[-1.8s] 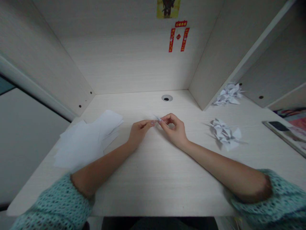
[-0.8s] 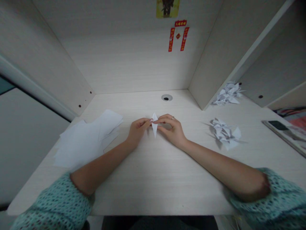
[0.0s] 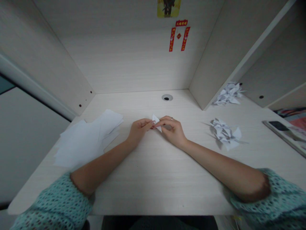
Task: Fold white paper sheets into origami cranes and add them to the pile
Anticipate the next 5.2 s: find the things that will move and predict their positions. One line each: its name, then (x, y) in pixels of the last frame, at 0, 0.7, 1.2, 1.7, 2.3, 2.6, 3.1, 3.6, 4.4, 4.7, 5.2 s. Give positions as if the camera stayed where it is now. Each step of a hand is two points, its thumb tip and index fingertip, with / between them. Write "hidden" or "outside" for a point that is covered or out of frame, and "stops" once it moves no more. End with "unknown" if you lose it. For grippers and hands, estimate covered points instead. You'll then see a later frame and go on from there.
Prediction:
left hand: (155, 122)/(156, 124) (154, 122)/(155, 123) (155, 123)/(156, 123) (155, 121)/(156, 125) (156, 122)/(154, 128) (154, 122)/(154, 127) (153, 121)/(152, 128) (150, 120)/(151, 128) (151, 119)/(154, 122) (153, 119)/(154, 123) (152, 119)/(153, 126)
right hand: (159, 126)/(155, 127) (157, 124)/(154, 124) (157, 123)/(156, 121) (156, 126)/(155, 123) (156, 125)/(154, 121) (157, 125)/(153, 122) (154, 126)/(156, 129) (154, 126)/(156, 130) (157, 123)/(158, 128) (154, 127)/(157, 122) (156, 126)/(154, 118)

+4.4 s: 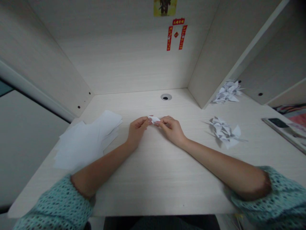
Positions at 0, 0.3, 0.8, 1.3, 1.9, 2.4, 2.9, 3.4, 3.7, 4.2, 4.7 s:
left hand: (151, 119)/(154, 122) (152, 119)/(153, 123) (151, 119)/(153, 125) (153, 120)/(155, 117) (156, 124)/(156, 121) (152, 120)/(152, 124) (158, 128)/(154, 117) (154, 122)/(154, 122) (154, 122)/(153, 124) (157, 126)/(155, 128) (155, 124)/(152, 130)
right hand: (156, 123)/(157, 128) (154, 127)/(156, 122) (155, 126)/(153, 118) (157, 123)/(155, 120) (160, 120)/(158, 122) (154, 126)/(155, 126) (157, 124)/(155, 123) (155, 124)/(155, 124) (154, 124)/(154, 125) (157, 122)/(156, 124) (158, 119)/(157, 122)

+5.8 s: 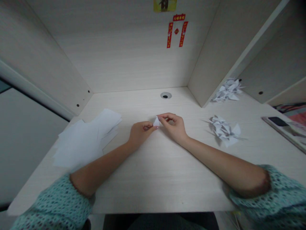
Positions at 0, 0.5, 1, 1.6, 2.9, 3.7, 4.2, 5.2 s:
white origami paper crane: (157, 122) (154, 119) (154, 119) (154, 118) (150, 116) (152, 118) (152, 118) (154, 121)
left hand: (158, 127)/(154, 131) (156, 123)/(152, 128) (156, 124)/(153, 129) (155, 122)/(153, 128) (151, 119)/(152, 123) (155, 123)/(155, 125) unknown
right hand: (159, 118)/(157, 118) (161, 116)/(159, 117) (157, 118)/(156, 118) (158, 117)/(159, 119) (156, 119)/(156, 121) (157, 118)/(157, 120) (160, 117)/(156, 114) (164, 122)/(163, 120)

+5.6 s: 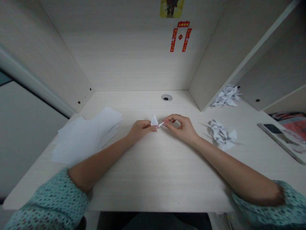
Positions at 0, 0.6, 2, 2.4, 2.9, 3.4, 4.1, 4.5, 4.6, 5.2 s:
left hand: (158, 127)/(155, 132) (157, 125)/(154, 130) (158, 127)/(155, 131) (158, 127)/(155, 132) (158, 127)/(155, 132) (159, 128)/(155, 132) (158, 127)/(155, 131) (157, 125)/(155, 129) (156, 124)/(155, 128) (152, 119)/(153, 117)
right hand: (165, 124)/(163, 123) (163, 124)/(163, 122) (163, 122)/(162, 123) (163, 122)/(163, 125) (162, 123)/(161, 125) (163, 123)/(162, 126) (161, 122)/(161, 124) (164, 119)/(163, 123) (164, 119)/(162, 119) (158, 127)/(157, 129)

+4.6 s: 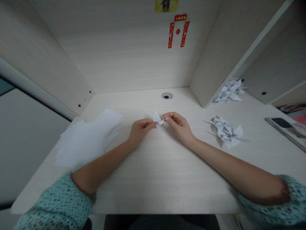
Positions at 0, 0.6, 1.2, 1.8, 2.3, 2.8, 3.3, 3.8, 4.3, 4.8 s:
white origami paper crane: (157, 119) (159, 123) (159, 127) (159, 125) (159, 126) (160, 125) (160, 124) (160, 123) (163, 121) (161, 123)
left hand: (157, 123)/(156, 127) (153, 118)/(154, 116) (158, 121)/(158, 123) (154, 120)/(155, 123) (153, 119)/(154, 122) (158, 124)/(158, 123) (156, 123)/(157, 123) (155, 122)/(156, 121) (150, 117)/(151, 117) (157, 123)/(158, 122)
right hand: (165, 118)/(163, 118) (159, 127)/(159, 129) (156, 133)/(156, 131) (156, 131)/(158, 134) (157, 131)/(159, 134) (157, 131)/(158, 132) (157, 130)/(159, 132) (158, 128)/(160, 132) (159, 125)/(161, 129) (157, 128)/(159, 132)

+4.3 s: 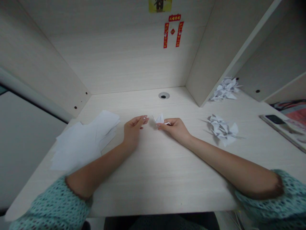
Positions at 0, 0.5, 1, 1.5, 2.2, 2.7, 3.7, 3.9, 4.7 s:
left hand: (147, 118)/(148, 117) (154, 123)/(155, 122) (152, 122)/(154, 122) (152, 122)/(154, 123) (152, 122)/(153, 122) (151, 121)/(152, 121) (151, 121)/(153, 124) (151, 121)/(153, 123) (150, 121)/(151, 120)

